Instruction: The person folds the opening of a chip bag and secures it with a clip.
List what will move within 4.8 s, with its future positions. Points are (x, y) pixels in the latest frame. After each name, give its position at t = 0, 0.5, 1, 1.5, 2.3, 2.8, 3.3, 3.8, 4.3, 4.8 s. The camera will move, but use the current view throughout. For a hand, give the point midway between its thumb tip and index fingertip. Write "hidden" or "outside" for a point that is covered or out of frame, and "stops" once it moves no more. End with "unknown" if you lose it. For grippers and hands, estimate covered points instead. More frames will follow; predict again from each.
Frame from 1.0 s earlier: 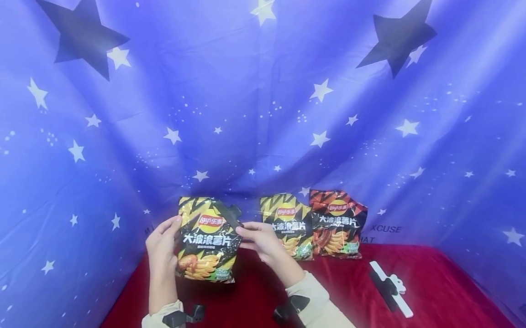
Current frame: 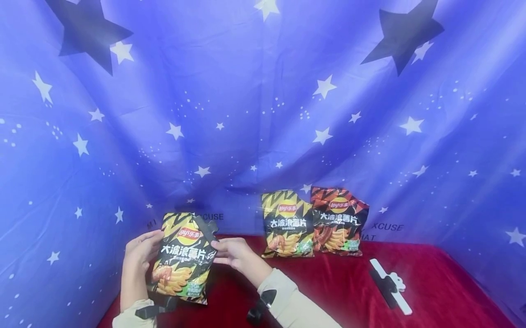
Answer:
left hand: (173, 233) (170, 237) (172, 243) (172, 248) (175, 252) (174, 248) (187, 227) (234, 204) (258, 206) (264, 215)
right hand: (216, 246) (216, 249) (215, 250) (218, 252) (218, 257) (222, 257) (246, 230) (299, 200) (331, 202) (332, 214)

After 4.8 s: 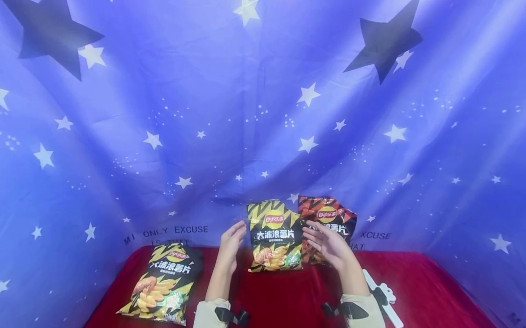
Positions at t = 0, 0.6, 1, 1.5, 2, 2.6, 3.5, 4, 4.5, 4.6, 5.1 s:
yellow and black chip bag: (275, 236) (275, 236) (275, 235) (276, 239) (278, 241) (275, 253) (275, 267) stops
left hand: (250, 226) (253, 234) (257, 235) (258, 237) (260, 238) (256, 247) (255, 260) (256, 250) (254, 234) (256, 231) (287, 232)
right hand: (320, 223) (315, 230) (313, 232) (311, 238) (311, 237) (312, 248) (311, 262) (309, 255) (301, 246) stops

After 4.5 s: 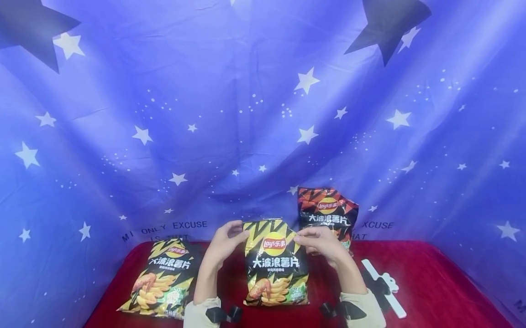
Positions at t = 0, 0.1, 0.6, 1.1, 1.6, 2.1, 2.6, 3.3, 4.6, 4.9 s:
left hand: (253, 229) (255, 226) (286, 226) (291, 232) (290, 233) (290, 232) (287, 232) (281, 235) (277, 231) (276, 233)
right hand: (302, 240) (301, 241) (301, 244) (297, 240) (297, 241) (300, 243) (310, 250) (313, 256) (302, 246) (302, 244)

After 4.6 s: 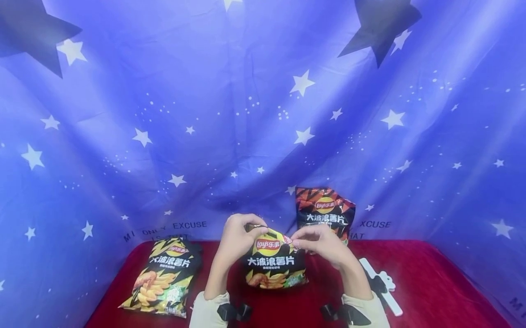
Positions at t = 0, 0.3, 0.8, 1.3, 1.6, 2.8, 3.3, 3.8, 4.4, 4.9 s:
right hand: (299, 244) (299, 242) (298, 245) (299, 246) (300, 246) (321, 231) (354, 255) (381, 284) (383, 279) (376, 284)

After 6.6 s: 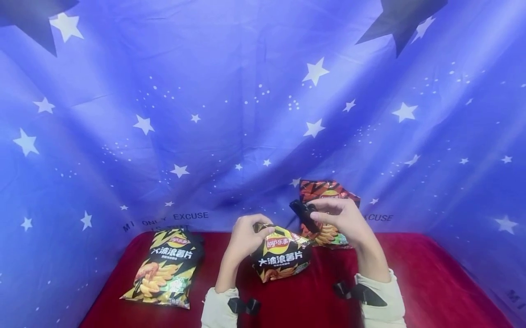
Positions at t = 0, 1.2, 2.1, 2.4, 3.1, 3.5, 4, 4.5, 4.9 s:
black bag clip: (304, 215) (305, 219) (299, 225) (293, 227) (291, 227) stops
right hand: (318, 211) (317, 212) (308, 218) (303, 219) (299, 220) (297, 223) stops

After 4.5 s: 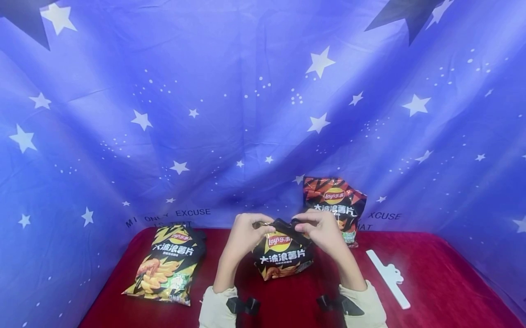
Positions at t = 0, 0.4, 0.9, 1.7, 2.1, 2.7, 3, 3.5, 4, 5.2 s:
left hand: (282, 227) (282, 226) (284, 226) (284, 226) (284, 225) (283, 223) (283, 223) (283, 222) (283, 222) (257, 237)
right hand: (301, 224) (301, 225) (301, 226) (300, 226) (300, 226) (302, 225) (308, 234) (311, 240) (312, 239) (315, 240)

